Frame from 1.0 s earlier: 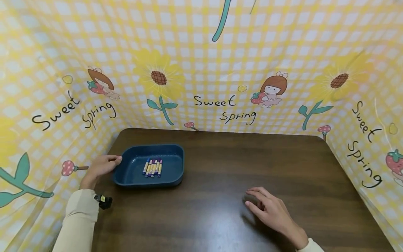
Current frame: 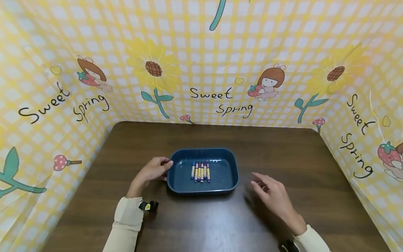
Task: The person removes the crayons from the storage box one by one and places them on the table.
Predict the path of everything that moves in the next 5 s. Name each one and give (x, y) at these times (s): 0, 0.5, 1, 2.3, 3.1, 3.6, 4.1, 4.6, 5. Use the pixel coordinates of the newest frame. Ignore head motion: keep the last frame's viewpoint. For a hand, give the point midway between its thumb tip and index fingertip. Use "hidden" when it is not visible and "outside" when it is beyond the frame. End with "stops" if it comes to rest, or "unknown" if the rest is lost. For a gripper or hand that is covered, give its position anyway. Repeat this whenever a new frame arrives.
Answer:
pink crayon: (208, 172) (208, 171) (208, 171) (207, 169) (211, 171) (217, 169) (238, 160) (262, 165) (274, 172)
right hand: (244, 179) (222, 157) (201, 165) (203, 171) (204, 171) (209, 164) (230, 155) (253, 158) (265, 166)

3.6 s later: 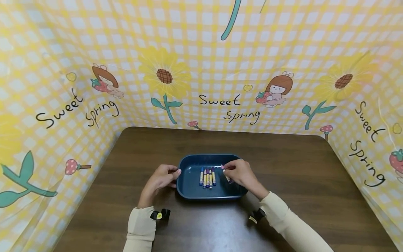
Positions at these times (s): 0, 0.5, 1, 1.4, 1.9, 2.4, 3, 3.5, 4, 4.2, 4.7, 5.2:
pink crayon: (226, 174) (247, 165) (272, 170) (284, 177) (288, 184) (287, 188) stops
right hand: (217, 169) (239, 161) (262, 164) (274, 172) (279, 180) (278, 185) (277, 186) (277, 186) (278, 180) (275, 176) (268, 172) (256, 166)

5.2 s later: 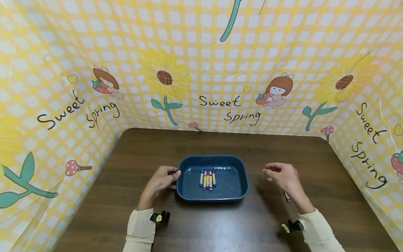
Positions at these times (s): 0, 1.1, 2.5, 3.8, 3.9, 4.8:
right hand: (256, 167) (218, 165) (206, 175) (206, 177) (206, 177) (210, 180)

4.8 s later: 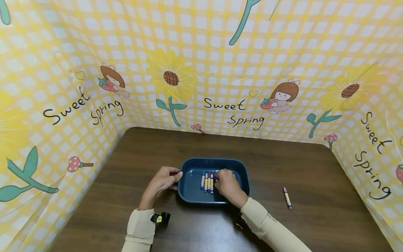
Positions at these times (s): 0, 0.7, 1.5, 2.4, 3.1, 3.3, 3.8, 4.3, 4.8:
purple crayon: (215, 180) (220, 183) (224, 180) (236, 175) (252, 174) (256, 175) (276, 178) (290, 184) (300, 188)
right hand: (212, 182) (211, 181) (215, 175) (229, 170) (244, 169) (248, 169) (265, 172) (281, 178) (289, 181)

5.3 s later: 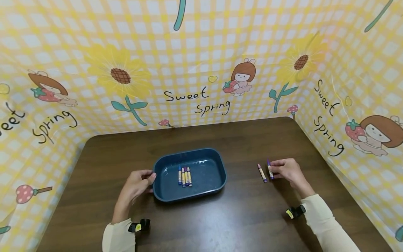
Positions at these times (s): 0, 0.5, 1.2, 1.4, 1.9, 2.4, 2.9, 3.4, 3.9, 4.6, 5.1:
right hand: (261, 167) (260, 170) (246, 150) (234, 146) (200, 145) (183, 157) (181, 170) (182, 176) (182, 177) (182, 185) (185, 179)

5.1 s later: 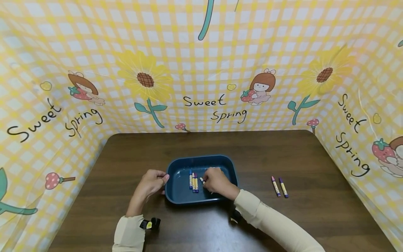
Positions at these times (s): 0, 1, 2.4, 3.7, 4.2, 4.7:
white crayon: (205, 183) (213, 175) (267, 172) (289, 186) stops
right hand: (197, 183) (204, 171) (259, 168) (281, 182) (279, 183) (281, 175)

